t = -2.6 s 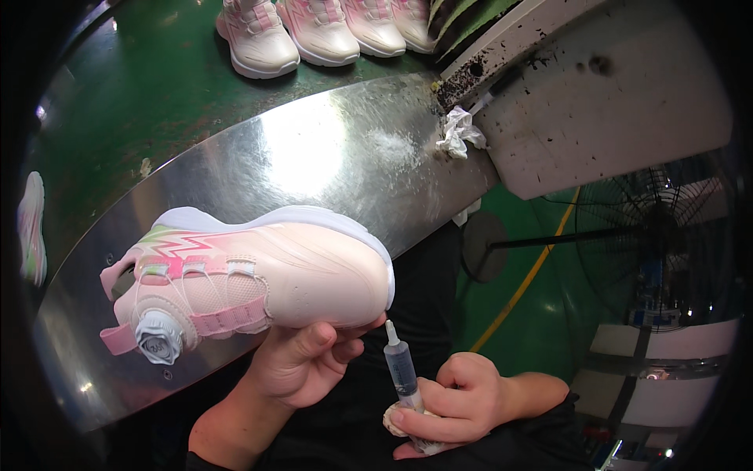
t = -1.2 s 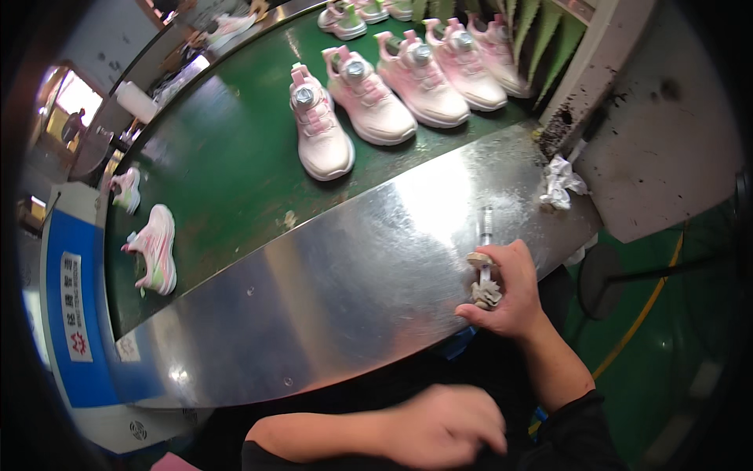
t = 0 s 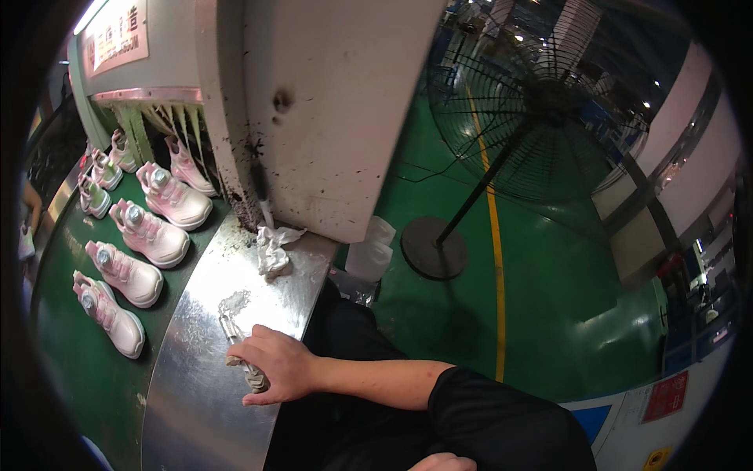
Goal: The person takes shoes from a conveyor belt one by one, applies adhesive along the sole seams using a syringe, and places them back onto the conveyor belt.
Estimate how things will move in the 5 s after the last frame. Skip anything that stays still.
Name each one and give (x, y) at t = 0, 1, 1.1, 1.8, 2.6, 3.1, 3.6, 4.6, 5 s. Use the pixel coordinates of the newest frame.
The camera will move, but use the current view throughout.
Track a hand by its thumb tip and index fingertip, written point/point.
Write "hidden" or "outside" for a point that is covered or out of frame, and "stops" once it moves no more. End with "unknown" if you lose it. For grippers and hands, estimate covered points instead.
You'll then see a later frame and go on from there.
clear adhesive syringe: (240, 350) (242, 340) (241, 340) (241, 350) (241, 360) (241, 347) (241, 341) (254, 343) (255, 375)
pink and white sneaker: (99, 420) (99, 420) (99, 420) (99, 420) (99, 420) (99, 420) hidden (202, 467) (198, 464)

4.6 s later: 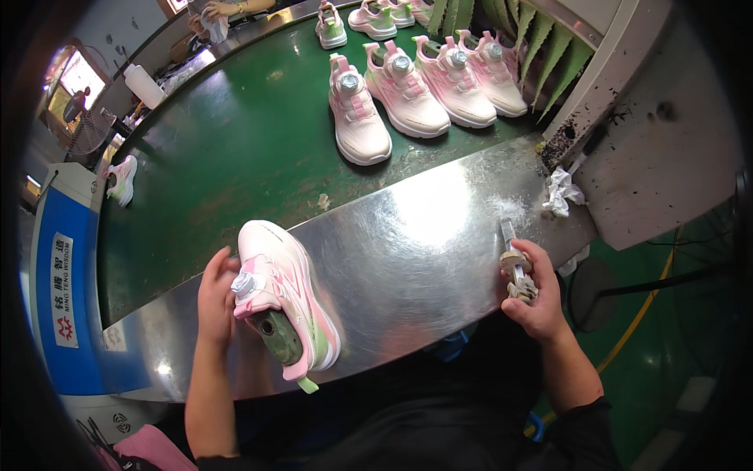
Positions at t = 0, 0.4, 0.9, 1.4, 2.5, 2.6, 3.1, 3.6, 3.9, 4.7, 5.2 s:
clear adhesive syringe: (513, 253) (510, 280) (431, 368) (383, 370) (413, 350) (414, 352) (421, 380) (438, 392) (436, 386) (412, 374) (406, 382)
pink and white sneaker: (282, 300) (298, 302) (272, 350) (235, 354) (301, 327) (299, 323) (311, 322) (314, 318) (313, 319) (284, 346) (304, 367)
left hand: (233, 272)/(236, 255) (264, 241)/(268, 220) (293, 348)/(283, 273) (310, 375)/(294, 296) (260, 311)/(283, 247) (253, 304)/(293, 248) (233, 273)/(279, 242) (234, 254)/(266, 238) (243, 253)/(279, 238) (239, 382)/(219, 342) (274, 415)/(234, 377)
right hand: (500, 308)/(513, 246) (510, 346)/(512, 272) (638, 420)/(459, 384) (591, 425)/(412, 383) (556, 437)/(432, 356) (547, 441)/(433, 358) (523, 455)/(439, 395) (530, 454)/(458, 406) (522, 451)/(456, 401) (465, 454)/(420, 383) (451, 466)/(412, 397)

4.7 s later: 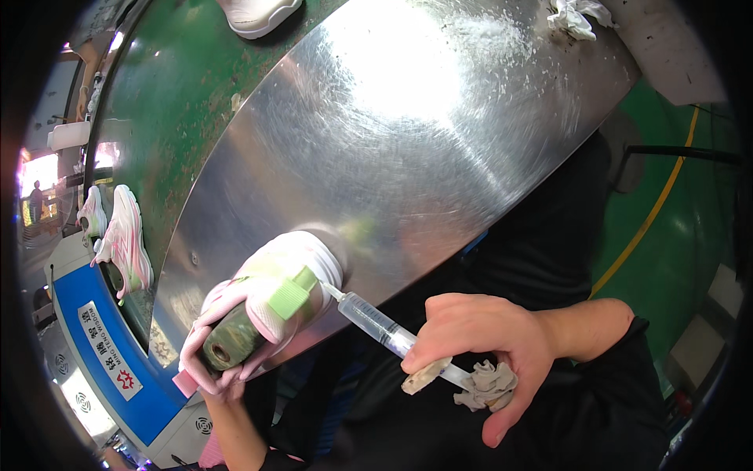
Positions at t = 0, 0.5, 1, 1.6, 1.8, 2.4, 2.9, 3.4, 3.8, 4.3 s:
clear adhesive syringe: (394, 338) (390, 348) (387, 396) (508, 465) (533, 465) (517, 440) (508, 407) (545, 423) (470, 148) (449, 130)
pink and white sneaker: (261, 306) (286, 326) (301, 322) (322, 337) (317, 335) (320, 305) (298, 298) (296, 292) (277, 355) (176, 64)
left hand: (236, 364)/(204, 328) (280, 388)/(234, 357) (341, 411)/(349, 349) (399, 386)/(406, 314) (413, 386)/(417, 290) (402, 368)/(401, 230) (373, 361)/(429, 307) (392, 360)/(431, 299) (305, 434)/(306, 353) (194, 205)/(217, 166)
right hand: (487, 449)/(404, 360) (470, 459)/(398, 379) outside/(402, 436) outside unknown

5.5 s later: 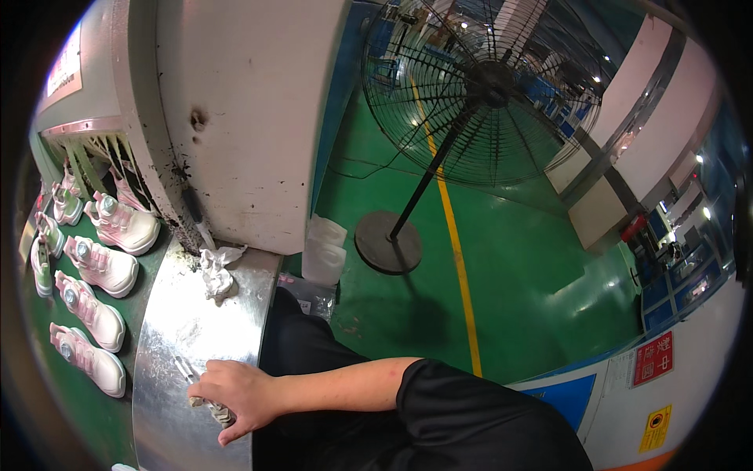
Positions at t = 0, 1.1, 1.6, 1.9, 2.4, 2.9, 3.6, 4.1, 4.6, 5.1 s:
clear adhesive syringe: (198, 384) outside hidden hidden hidden outside outside outside outside outside
right hand: (232, 440)/(195, 391) outside unknown

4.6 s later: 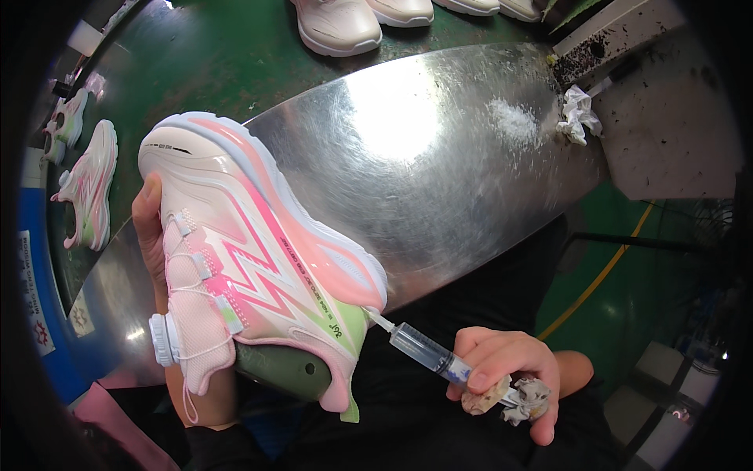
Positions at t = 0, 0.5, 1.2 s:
clear adhesive syringe: (439, 359) (432, 346) (395, 348)
pink and white sneaker: (261, 259) (243, 287) (230, 324)
left hand: (149, 172)/(197, 144) (151, 300)/(164, 234) (204, 389)/(164, 343)
right hand: (550, 446)/(472, 388) (531, 434)/(457, 366) (468, 452)/(407, 372)

